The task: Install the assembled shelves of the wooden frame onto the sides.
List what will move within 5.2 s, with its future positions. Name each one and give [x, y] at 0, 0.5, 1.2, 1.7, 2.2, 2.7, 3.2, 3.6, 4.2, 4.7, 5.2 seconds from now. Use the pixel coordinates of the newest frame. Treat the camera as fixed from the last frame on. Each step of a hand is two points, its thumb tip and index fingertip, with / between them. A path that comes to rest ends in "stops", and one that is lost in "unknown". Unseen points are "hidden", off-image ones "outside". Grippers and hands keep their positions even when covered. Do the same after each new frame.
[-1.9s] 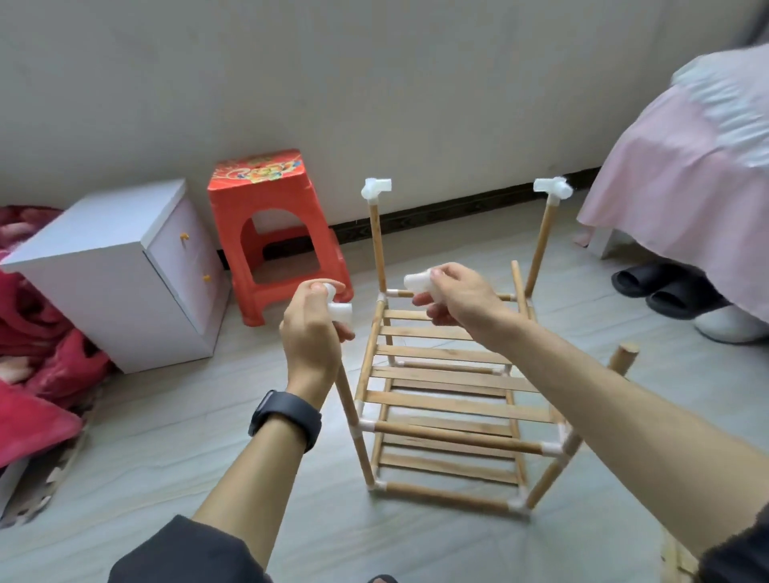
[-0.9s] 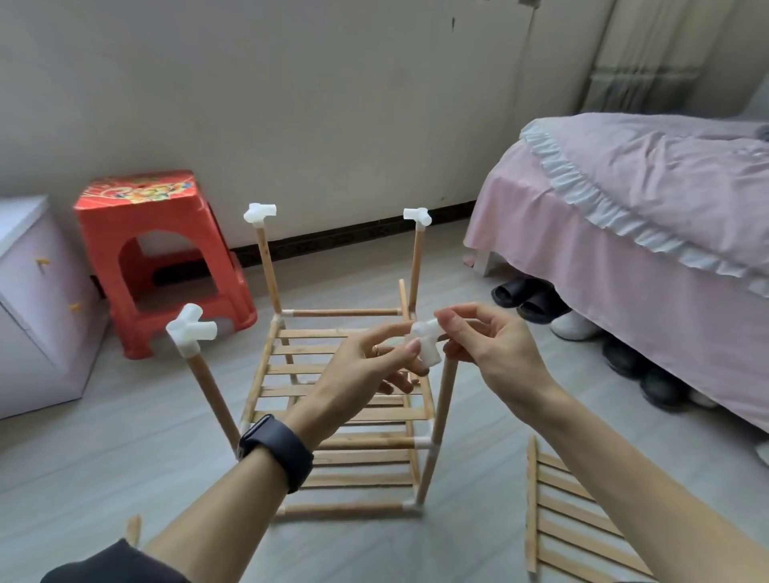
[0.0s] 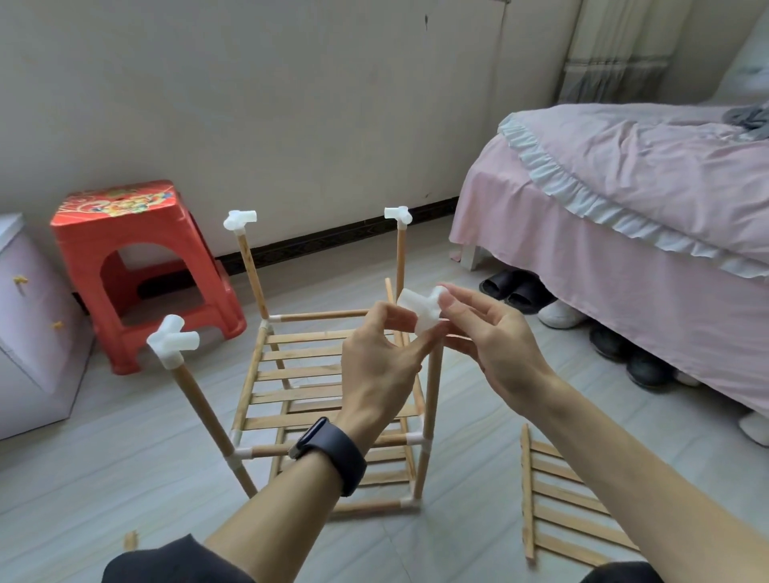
white plastic corner connector: [423, 308] [430, 312] [430, 325] [431, 326] [432, 327] [436, 320] stops
wooden rod: [390, 295] [390, 295] [390, 295] [390, 295] [390, 295] [390, 295] [378, 325] [375, 326] [321, 348] [316, 284] [304, 329]
left hand: [448, 323]/[417, 320] [427, 321]/[422, 301] [425, 332]/[421, 323] [412, 321]/[423, 311] [413, 323]/[417, 313] [342, 397]/[339, 383] [312, 434]/[305, 408] [319, 439]/[307, 408] [322, 440]/[307, 411] [298, 391]/[309, 387] [174, 309]/[206, 327]
right hand: [442, 299]/[436, 288] [443, 321]/[437, 293] [440, 340]/[436, 309] [437, 341]/[441, 320] [435, 344]/[442, 323] [391, 412]/[380, 406] [379, 361]/[392, 334] [396, 364]/[395, 343] [330, 357]/[346, 376] [377, 317]/[372, 308] [363, 339]/[361, 327]

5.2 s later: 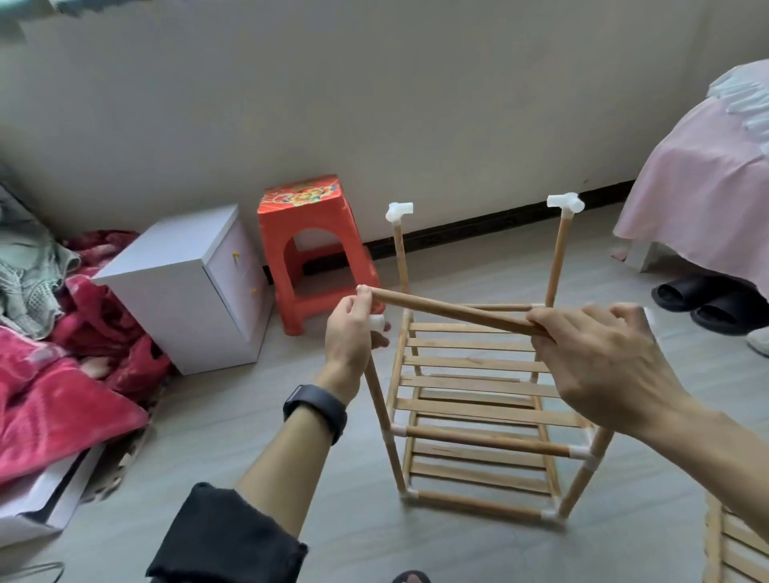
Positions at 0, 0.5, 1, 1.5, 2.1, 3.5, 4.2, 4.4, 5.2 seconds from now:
white plastic corner connector: [649, 319] [649, 319] [649, 319] [654, 327] [661, 338] [649, 345] stops
wooden rod: [481, 317] [495, 330] [488, 353] [476, 317] [498, 330] [482, 335] stops
left hand: [361, 285]/[381, 304] [354, 290]/[370, 310] [354, 292]/[369, 315] [352, 287]/[366, 314] [663, 346]/[672, 307] [622, 349]/[590, 341] [622, 353]/[586, 347] [619, 342]/[580, 338] [630, 346]/[589, 346]
right hand: [541, 336]/[535, 323] [569, 343]/[576, 335] [557, 373]/[561, 371] [532, 320]/[542, 311] [628, 347]/[646, 321] [609, 366]/[621, 339] [623, 359]/[626, 334] [628, 354]/[636, 328] [614, 359]/[626, 335]

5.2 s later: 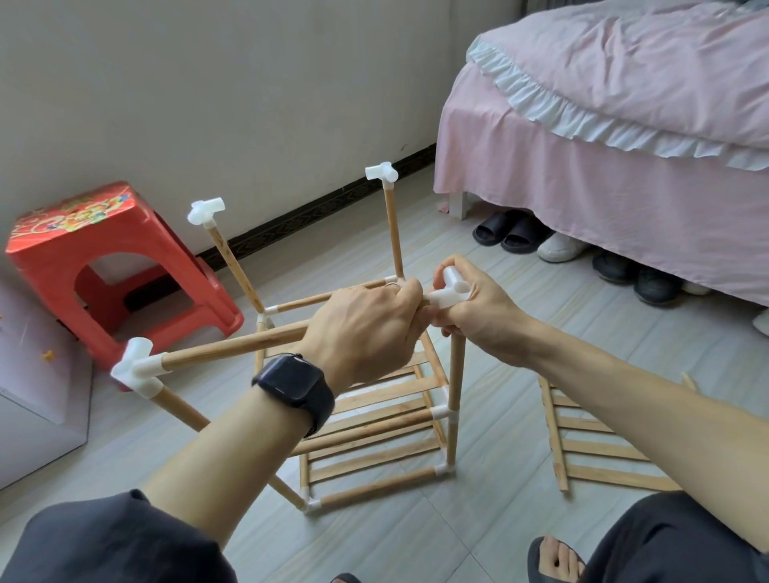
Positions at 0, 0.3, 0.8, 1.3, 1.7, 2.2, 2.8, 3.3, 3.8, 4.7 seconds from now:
white plastic corner connector: [451, 290] [440, 294] [434, 294] [437, 295] [434, 291] [457, 215] [464, 196] [370, 151] [205, 194] [175, 216]
wooden rod: [306, 329] [297, 332] [295, 332] [297, 333] [311, 322] [371, 289] [423, 264] [422, 173] [284, 161] [241, 180]
wooden rack frame: [354, 373] [354, 373] [354, 373] [354, 373] [343, 367] [352, 363] [355, 366] [371, 330] [339, 323] [327, 330]
left hand: [434, 299]/[405, 309] [413, 315]/[402, 304] [375, 291]/[377, 302] [195, 293]/[190, 296] [167, 330]/[170, 340] [242, 331]/[264, 347] [195, 308]/[184, 263] [275, 324]/[272, 296] [215, 311]/[217, 279] [201, 320]/[206, 303]
right hand: [432, 312]/[434, 288] [428, 312]/[425, 289] [428, 311]/[423, 286] [443, 299]/[415, 288] [422, 266]/[418, 281] [418, 230]/[460, 219] [325, 356]/[347, 360] [470, 261]/[490, 214] [411, 299]/[419, 257] [417, 302]/[412, 239]

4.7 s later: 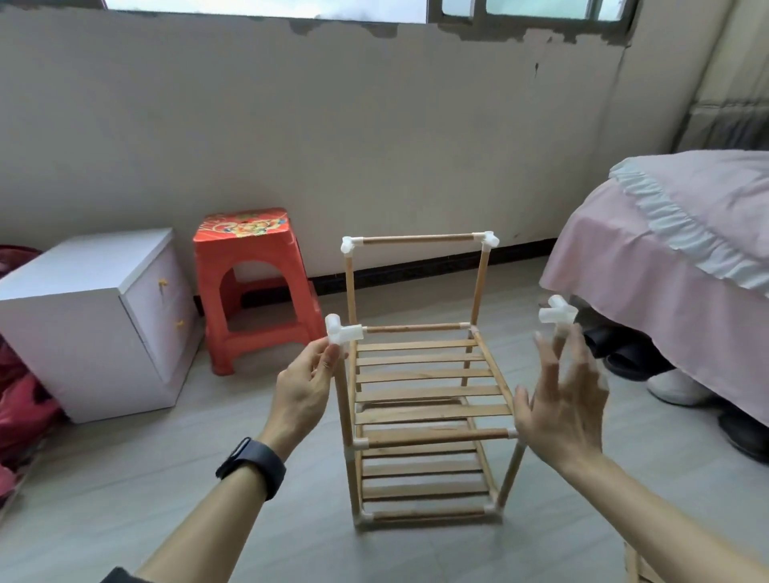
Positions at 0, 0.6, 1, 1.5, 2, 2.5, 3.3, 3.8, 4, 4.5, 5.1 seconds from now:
wooden rod: outside outside [219, 570] [359, 513] [575, 340] [532, 367] [497, 379] [498, 376] [491, 370] [483, 362] [447, 355]
left hand: [336, 346]/[340, 332] outside outside [314, 539]/[327, 525] [368, 292]/[335, 272] [346, 331]/[361, 342] [337, 342]/[352, 358] [342, 339]/[357, 359] [337, 337]/[350, 354] [448, 352]/[431, 329] [575, 343]/[534, 346]
right hand: [523, 396]/[539, 335] outside outside [340, 525]/[354, 528] [523, 319]/[500, 342] [505, 338]/[480, 358] [466, 357]/[456, 372] [453, 356]/[436, 372] [444, 351]/[428, 367] [511, 400]/[507, 398] [577, 291]/[536, 323]

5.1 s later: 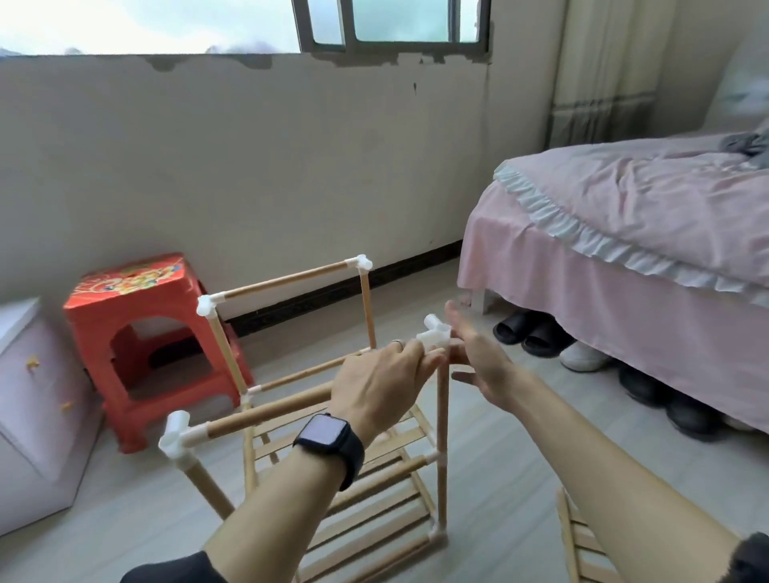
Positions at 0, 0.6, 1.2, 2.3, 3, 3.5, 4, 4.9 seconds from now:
white plastic corner connector: [208, 304] [208, 304] [208, 304] [223, 308] stops
wooden rod: [286, 279] [286, 279] [286, 279] [310, 283] stops
wooden rod: [322, 394] [274, 413] [276, 420] [338, 396] [341, 399] [343, 397] [340, 421] [335, 399]
wooden rack frame: [336, 439] [336, 439] [336, 439] [345, 453] [352, 449] stops
left hand: [443, 355]/[416, 362] [383, 398]/[360, 405] [388, 427]/[366, 415] [201, 414]/[214, 419] [198, 426]/[223, 418] [197, 420]/[217, 415] [406, 367]/[389, 422] [524, 559]/[550, 507]
right hand: [444, 301]/[420, 337] [415, 372]/[411, 413] [401, 384]/[404, 425] [450, 335]/[433, 371] [452, 343]/[449, 386] [469, 336]/[436, 359] [469, 353]/[448, 395] outside

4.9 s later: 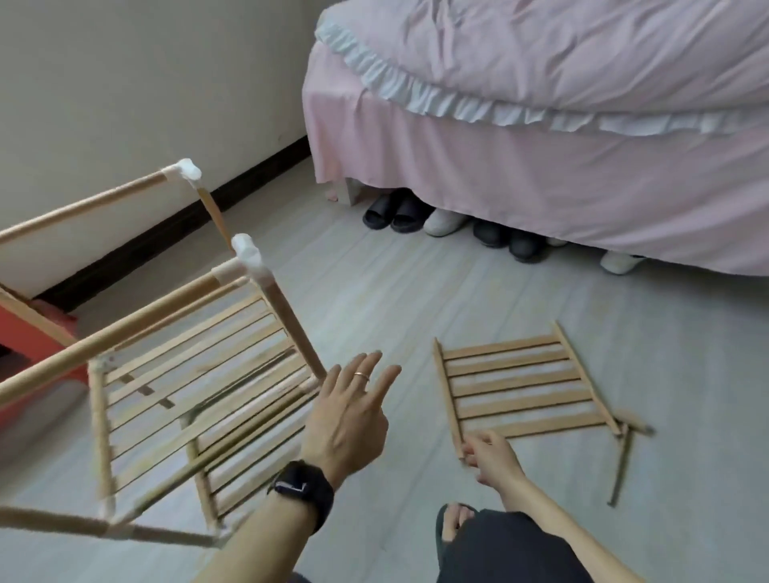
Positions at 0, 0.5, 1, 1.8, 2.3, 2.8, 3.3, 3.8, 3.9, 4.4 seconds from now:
slatted wooden shelf panel: [519, 388] [519, 388] [496, 385] [438, 183] [17, 83] outside [8, 185] [1, 211] [11, 215] [37, 252]
left hand: [379, 412]/[395, 361] [410, 482]/[410, 449] [418, 422]/[411, 429] [319, 232]/[331, 237] outside outside outside outside outside outside
right hand: [462, 437]/[465, 451] [454, 430]/[474, 422] [440, 444]/[448, 437] [502, 259]/[527, 258] [279, 133]/[283, 171] [142, 131]/[167, 165] [180, 154]/[190, 185] [150, 169]/[167, 187] [163, 173]/[181, 201] [176, 193]/[196, 215]

